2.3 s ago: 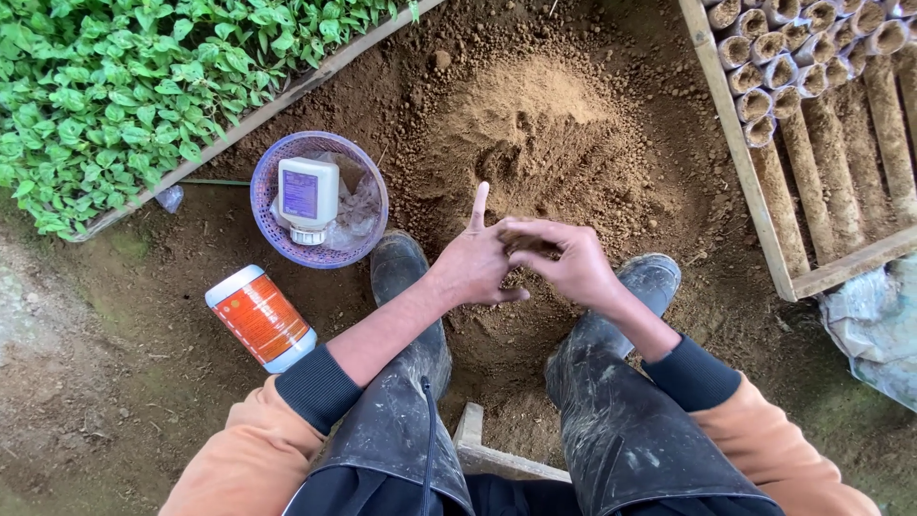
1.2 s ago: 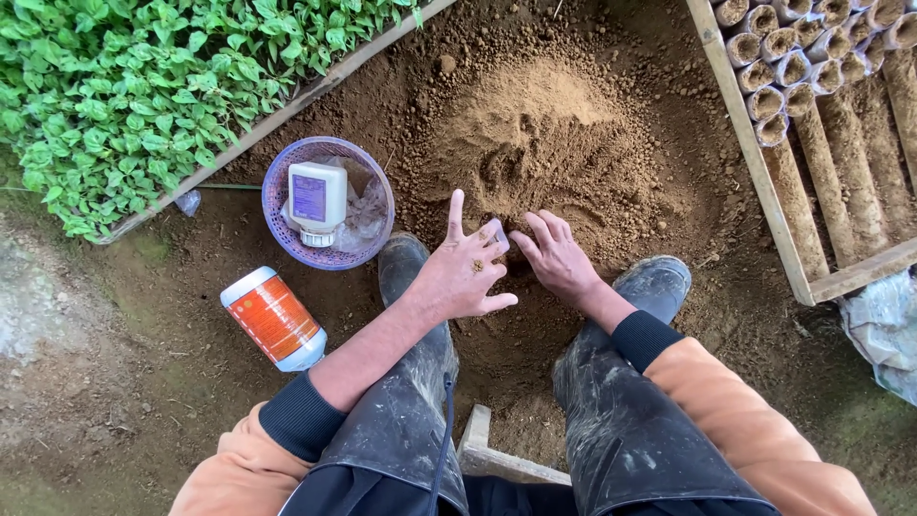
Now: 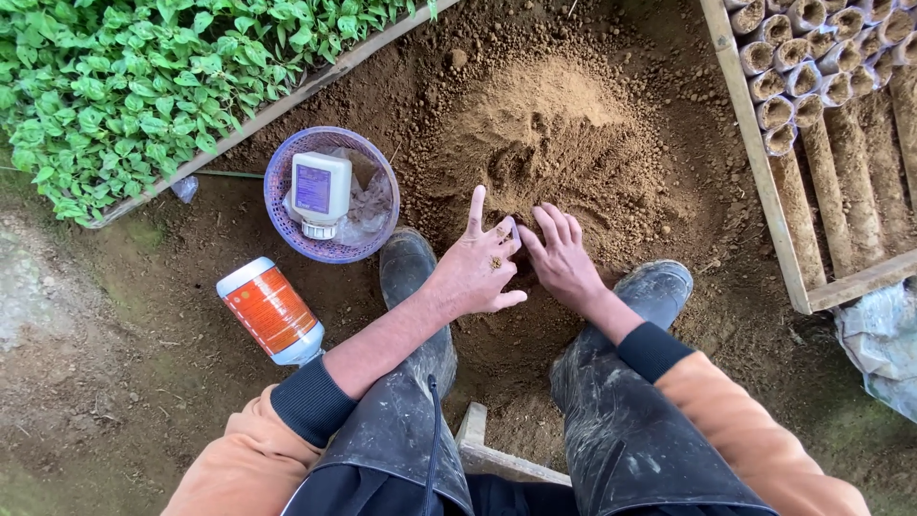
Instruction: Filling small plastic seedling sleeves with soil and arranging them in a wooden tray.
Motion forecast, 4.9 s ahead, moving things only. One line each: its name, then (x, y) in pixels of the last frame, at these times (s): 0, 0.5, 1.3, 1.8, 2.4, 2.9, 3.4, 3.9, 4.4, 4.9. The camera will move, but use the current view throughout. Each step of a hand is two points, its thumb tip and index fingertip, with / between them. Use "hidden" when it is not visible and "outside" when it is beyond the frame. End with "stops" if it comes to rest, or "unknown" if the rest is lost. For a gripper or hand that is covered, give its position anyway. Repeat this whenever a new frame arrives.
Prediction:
left hand: (519, 294)/(500, 264) (525, 288)/(531, 246) (520, 291)/(499, 266) (520, 296)/(500, 266) (521, 295)/(499, 261) (518, 293)/(496, 265) (523, 291)/(504, 264) (517, 292)/(494, 268) stops
right hand: (535, 252)/(522, 227) (524, 270)/(532, 208) (541, 261)/(537, 226) (545, 239)/(540, 225) (531, 260)/(528, 212) (544, 235)/(544, 219) (545, 257)/(536, 234) (541, 241)/(531, 229) (540, 254)/(512, 237) (542, 239)/(527, 232)

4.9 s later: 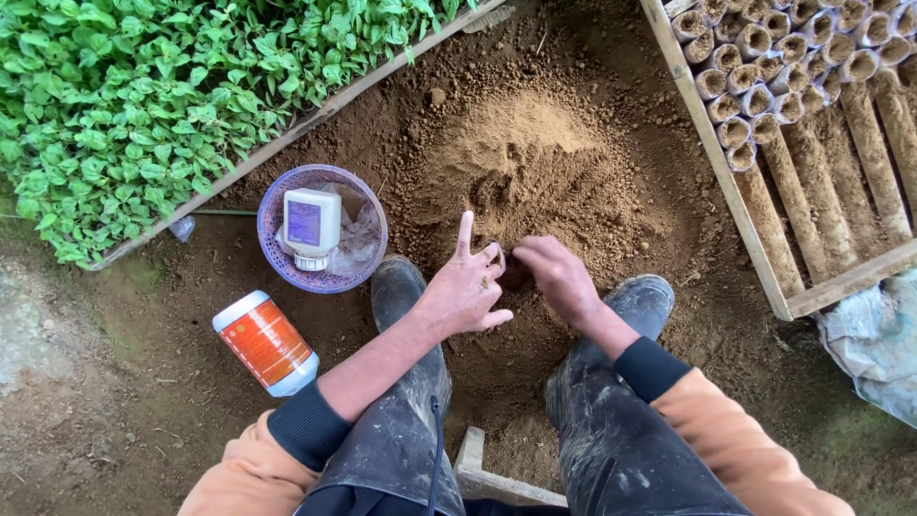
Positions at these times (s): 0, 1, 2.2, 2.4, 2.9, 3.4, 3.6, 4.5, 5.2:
left hand: (505, 311)/(483, 283) (508, 305)/(486, 283) (506, 306)/(484, 281) (508, 308)/(486, 280) (507, 311)/(484, 284) (503, 309)/(482, 281) (501, 306)/(479, 284) (504, 309)/(484, 284) (516, 297)/(501, 290)
right hand: (530, 258)/(515, 252) (540, 259)/(523, 247) (536, 287)/(547, 242) (532, 280)/(530, 241) (542, 259)/(526, 246) (535, 265)/(501, 251) (527, 267)/(505, 258) (531, 266)/(504, 259) (527, 262)/(517, 258)

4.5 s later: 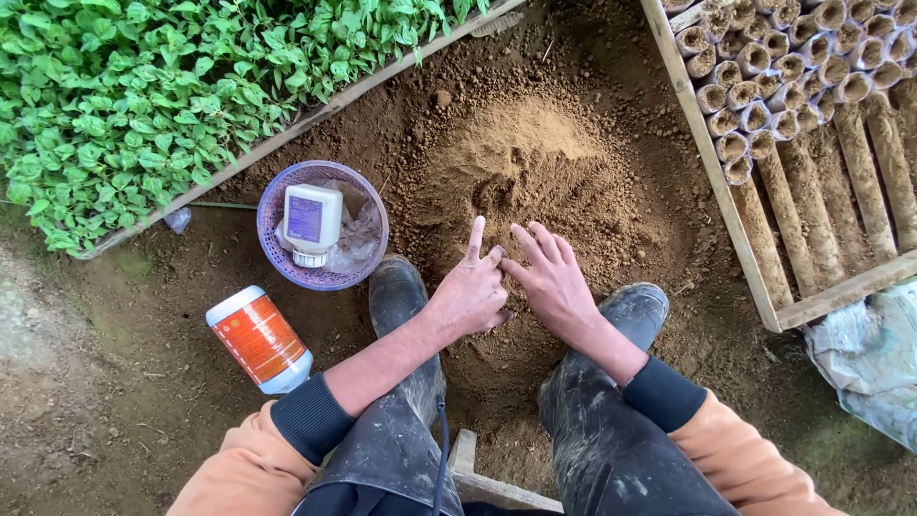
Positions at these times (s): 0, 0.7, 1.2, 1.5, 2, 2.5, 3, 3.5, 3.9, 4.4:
small clear plastic seedling sleeve: (499, 261) (512, 261) (505, 262) (499, 270) (492, 271) (475, 259) (508, 266) (524, 263) (524, 275) (525, 282)
left hand: (505, 310)/(485, 284) (518, 298)/(502, 290) (494, 227)/(531, 252) (506, 239)/(520, 261) (497, 242)/(508, 257) (476, 231)/(488, 245) (523, 232)/(529, 249) (518, 227)/(541, 238) (526, 234)/(537, 264) (539, 255)/(539, 276)
right hand: (533, 268)/(506, 260) (528, 263)/(518, 260) (527, 274)/(517, 272) (509, 285)/(503, 274) (504, 304)/(488, 272) (531, 262)/(521, 256) (508, 285)/(509, 252) (520, 274)/(526, 266) (541, 263)/(538, 249) (544, 261)/(537, 257)

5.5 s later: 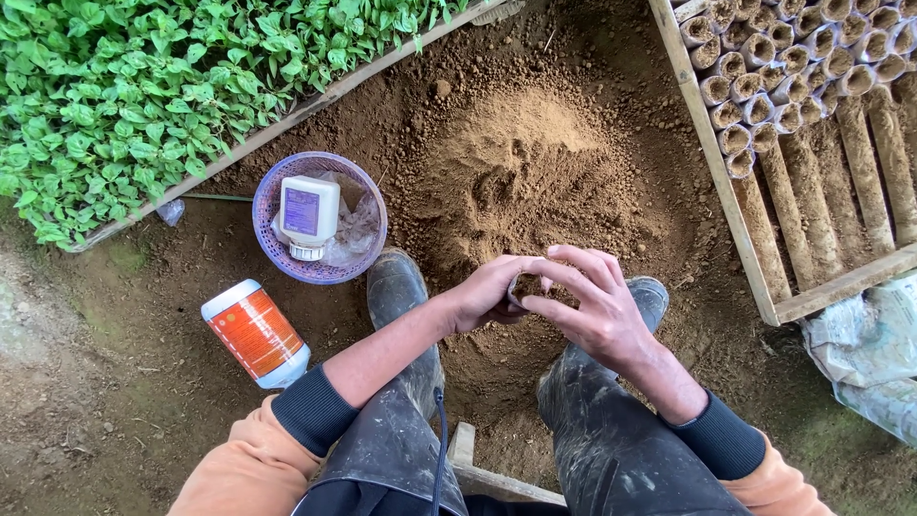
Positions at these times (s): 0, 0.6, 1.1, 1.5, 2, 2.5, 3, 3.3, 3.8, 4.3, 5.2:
small clear plastic seedling sleeve: (524, 291) (523, 285) (521, 283) (517, 282) (515, 277) (495, 261) (510, 267) (521, 271) (525, 278) (528, 290) (520, 278)
left hand: (541, 259)/(542, 283) (532, 254)/(541, 275) (534, 250)/(540, 273) (533, 245)/(541, 267) (529, 249)/(540, 269) (503, 233)/(510, 253) (515, 236)/(528, 257) (528, 237)/(534, 261) (533, 238)/(536, 258) (538, 265)/(525, 285) (538, 246)/(551, 268)
right hand: (545, 301)/(525, 297) (569, 287)/(513, 284) (582, 290)/(514, 278) (585, 291)/(516, 274) (574, 291)/(510, 272) (543, 271)/(522, 259) (537, 273)/(522, 269) (526, 279)/(519, 261) (539, 285)/(531, 260) (535, 274)/(539, 270) (527, 303)/(515, 261)

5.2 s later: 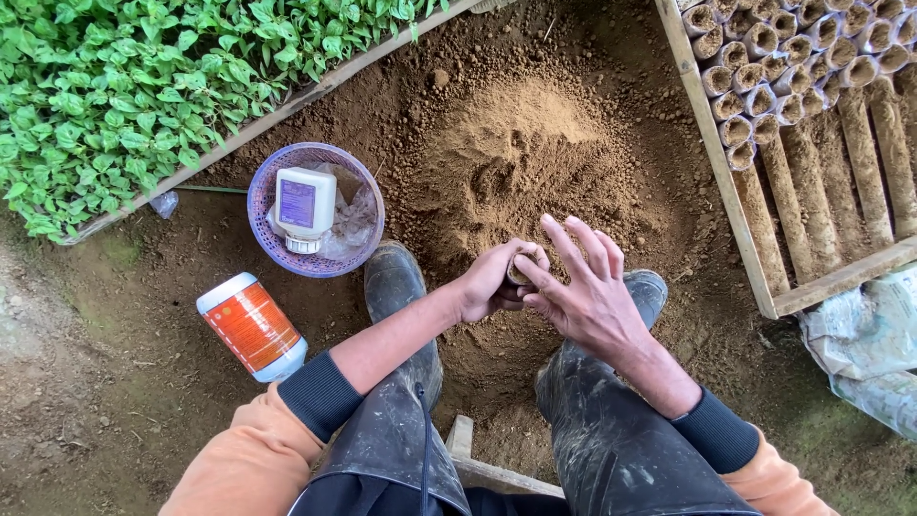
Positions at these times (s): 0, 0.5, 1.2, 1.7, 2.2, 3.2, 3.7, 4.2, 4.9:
small clear plastic seedling sleeve: (520, 271) (520, 268) (522, 277) (522, 277) (518, 276) (521, 271) (481, 234) (510, 252) (529, 253)
left hand: (538, 238)/(551, 261) (535, 241)/(547, 261) (538, 254)/(531, 280) (537, 243)/(535, 278) (536, 250)/(532, 272) (531, 244)/(541, 263) (484, 208)/(493, 224) (518, 224)/(519, 244) (534, 212)/(547, 235)
right hand: (527, 297)/(514, 254) (526, 303)/(517, 261) (535, 285)/(531, 278) (530, 292)/(536, 286) (526, 301)/(515, 272) (531, 304)/(518, 263) (529, 256)/(511, 248) (522, 257)/(515, 253) (527, 269)/(524, 264)

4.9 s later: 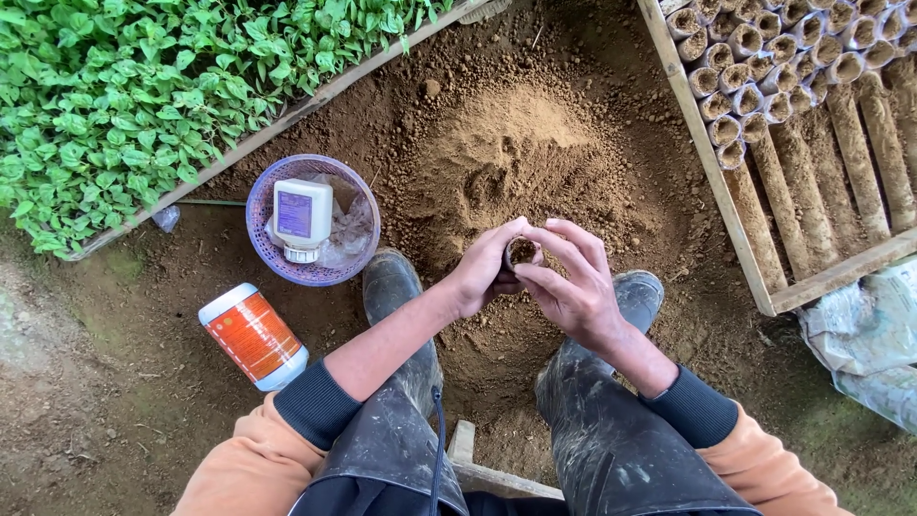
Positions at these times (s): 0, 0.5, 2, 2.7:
left hand: (527, 215)/(540, 236) (532, 234)/(539, 253) (510, 230)/(524, 255) (507, 213)/(535, 247)
right hand: (522, 270)/(518, 266) (518, 293)/(507, 254) (504, 300)/(505, 256) (507, 299)/(513, 251)

